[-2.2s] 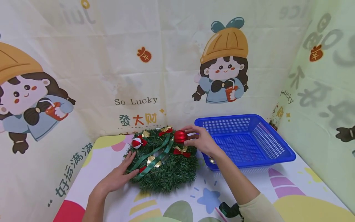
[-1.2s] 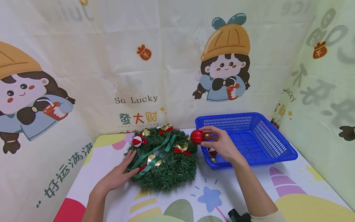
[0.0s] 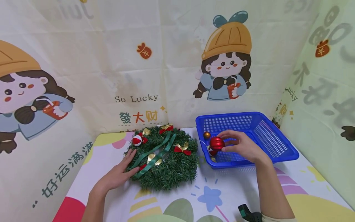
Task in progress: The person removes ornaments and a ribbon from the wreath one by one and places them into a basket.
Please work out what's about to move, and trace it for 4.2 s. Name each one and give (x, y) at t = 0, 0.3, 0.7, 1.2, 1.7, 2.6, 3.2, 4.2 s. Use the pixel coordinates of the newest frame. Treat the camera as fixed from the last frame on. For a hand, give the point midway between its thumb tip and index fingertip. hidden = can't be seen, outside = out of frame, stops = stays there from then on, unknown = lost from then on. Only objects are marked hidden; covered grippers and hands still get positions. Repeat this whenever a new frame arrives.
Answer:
shiny red ball ornament: (216, 144) (220, 148) (223, 153) (223, 155) stops
right hand: (220, 144) (224, 148) (226, 153) (225, 155) (224, 157) (224, 157) (224, 150) (216, 134)

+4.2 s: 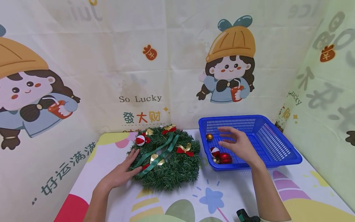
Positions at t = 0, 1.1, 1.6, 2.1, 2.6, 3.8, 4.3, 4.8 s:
right hand: (219, 136) (190, 131) (176, 131) (166, 132) (158, 135) (142, 138) (139, 137) (138, 140)

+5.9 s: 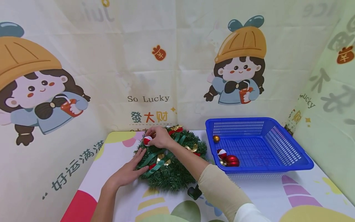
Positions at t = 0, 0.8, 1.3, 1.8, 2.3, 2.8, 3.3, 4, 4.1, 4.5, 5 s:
red and white ball ornament: (148, 141) (149, 140) (152, 141) (154, 141) (158, 143) (164, 143) (169, 145) (178, 148) (179, 148) (184, 148) (192, 146)
right hand: (145, 141) (146, 140) (149, 141) (152, 142) (156, 142) (162, 143) (168, 145) (176, 148) (178, 148) (183, 148) (192, 146)

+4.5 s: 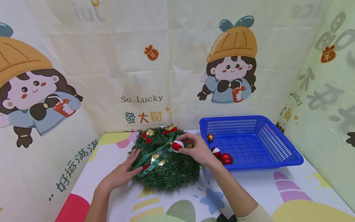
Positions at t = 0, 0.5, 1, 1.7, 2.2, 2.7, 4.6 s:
red and white ball ornament: (177, 146) (186, 144) (194, 142) (208, 141) (216, 144) (217, 152) (217, 156)
right hand: (177, 146) (186, 144) (195, 142) (209, 141) (217, 144) (217, 153) (215, 149)

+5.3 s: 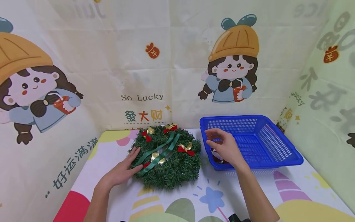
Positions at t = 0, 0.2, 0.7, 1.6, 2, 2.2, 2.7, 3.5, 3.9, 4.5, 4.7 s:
right hand: (206, 138) (199, 136) (181, 132) (177, 132) (176, 131) stops

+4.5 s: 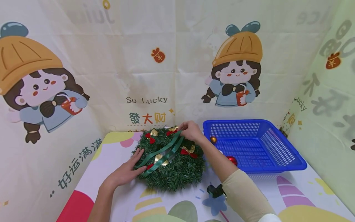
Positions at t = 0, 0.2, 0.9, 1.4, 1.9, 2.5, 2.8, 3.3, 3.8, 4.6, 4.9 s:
green ribbon: (166, 150) (166, 150) (167, 148) (170, 145) (176, 141) (185, 140) (191, 138) (200, 135) (211, 133) (227, 128) (232, 127)
right hand: (178, 134) (177, 133) (177, 129) (185, 123) (193, 118) (203, 115) (209, 114) (221, 108) (235, 106) (257, 103) (265, 104)

